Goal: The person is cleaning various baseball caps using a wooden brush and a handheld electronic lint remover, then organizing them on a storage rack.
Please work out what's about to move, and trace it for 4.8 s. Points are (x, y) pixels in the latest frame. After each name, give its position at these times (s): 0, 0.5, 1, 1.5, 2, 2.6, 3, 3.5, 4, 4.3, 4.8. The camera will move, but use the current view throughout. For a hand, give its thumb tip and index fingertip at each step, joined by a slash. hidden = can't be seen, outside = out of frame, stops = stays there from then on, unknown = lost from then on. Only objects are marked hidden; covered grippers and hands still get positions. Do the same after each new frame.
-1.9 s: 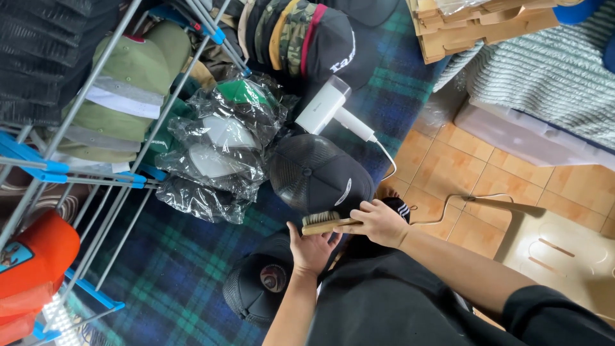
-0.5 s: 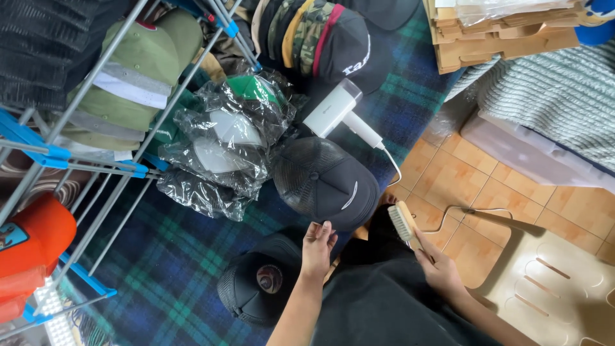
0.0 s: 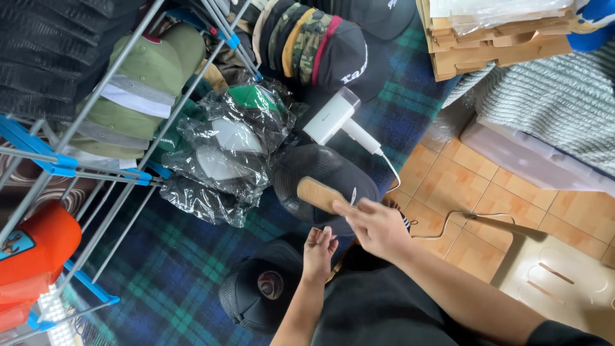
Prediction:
wooden brush: (336, 203) (371, 234) (380, 222) (333, 230) (358, 147) (311, 215) (371, 186) (397, 117) (383, 109) (387, 115) (387, 115)
dark mesh cap with round colorful patch: (259, 286) (259, 286) (259, 286) (259, 286) (259, 286) (259, 286) (259, 286) (259, 286) (259, 286) (259, 286) (272, 282)
left hand: (328, 228)/(327, 224) (329, 227)/(331, 230) (319, 226)/(329, 229) (336, 235)/(333, 228) (331, 227)/(333, 232) (332, 226)/(332, 222) (338, 227)/(329, 224) (336, 229)/(327, 228) (321, 267)/(315, 270) (288, 318)/(282, 323) (228, 313)/(221, 317)
right hand: (353, 216)/(335, 208) (378, 254)/(373, 229) (386, 233)/(378, 222) (349, 249)/(335, 243) (367, 167)/(348, 152) (298, 222)/(306, 226) (383, 173)/(372, 188) (408, 117)/(403, 127) (379, 134)/(370, 135) (362, 245)/(351, 254) (295, 254)/(299, 235)

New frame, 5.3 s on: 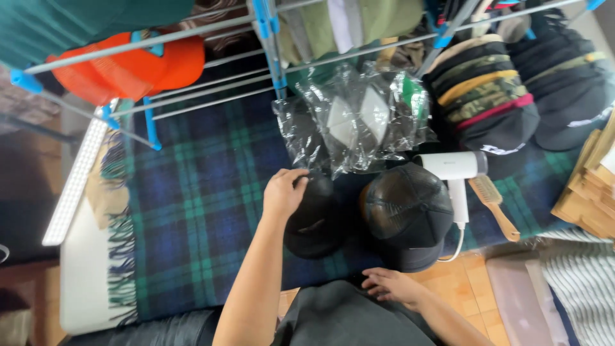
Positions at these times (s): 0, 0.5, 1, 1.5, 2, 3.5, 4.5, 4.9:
white handheld steamer-like device: (454, 170) (454, 170) (454, 170) (454, 170) (462, 170) (420, 144) (332, 200) (381, 144)
left hand: (304, 180)/(307, 172) (358, 234)/(361, 227) (379, 229)/(367, 209) (381, 246)/(368, 233) (395, 253)/(377, 243) (389, 262)/(379, 246) (382, 273)/(371, 253) (386, 268)/(379, 251)
right hand: (371, 276)/(363, 274) (472, 241)/(461, 237) (451, 205)/(443, 184) (457, 191)/(464, 181) (464, 201)/(465, 200) (464, 168)/(437, 129) (355, 191)/(333, 183) (417, 146)/(399, 123)

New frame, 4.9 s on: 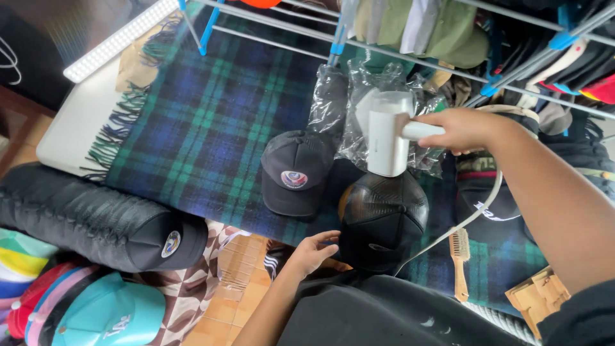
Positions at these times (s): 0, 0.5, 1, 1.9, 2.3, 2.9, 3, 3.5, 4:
white handheld steamer-like device: (392, 134) (451, 181) (463, 225) (354, 196) (419, 261) (425, 287) (411, 293) (381, 290) (448, 221)
left hand: (338, 247)/(340, 232) (341, 250)/(340, 234) (350, 248)/(343, 232) (337, 243)/(338, 232) (333, 243)/(336, 236) (339, 233)/(341, 228) (338, 233)/(341, 228) (337, 232)/(340, 227) (345, 220)/(342, 199)
right hand: (422, 143)/(417, 124) (472, 205)/(471, 189) (474, 263)/(483, 241) (386, 227)/(382, 204) (388, 292)/(405, 297) (399, 306)/(419, 302) (384, 313)/(404, 309) (367, 330)/(386, 320) (444, 242)/(453, 238)

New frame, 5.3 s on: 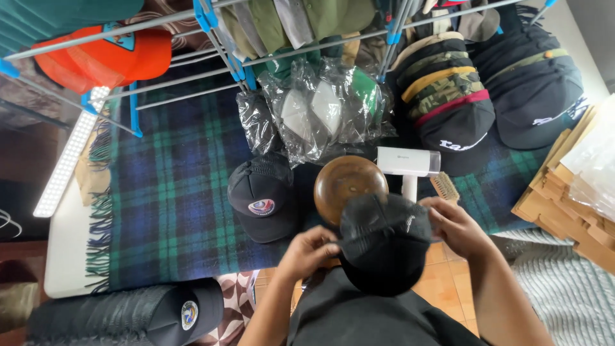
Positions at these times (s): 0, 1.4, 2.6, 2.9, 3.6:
black mesh cap with round patch: (384, 241) (395, 228) (138, 64) outside outside
left hand: (344, 250)/(340, 241) (344, 218)/(364, 217) (98, 69)/(120, 60) outside outside
right hand: (430, 211)/(418, 207) (414, 181)/(400, 195) (256, 0)/outside outside outside

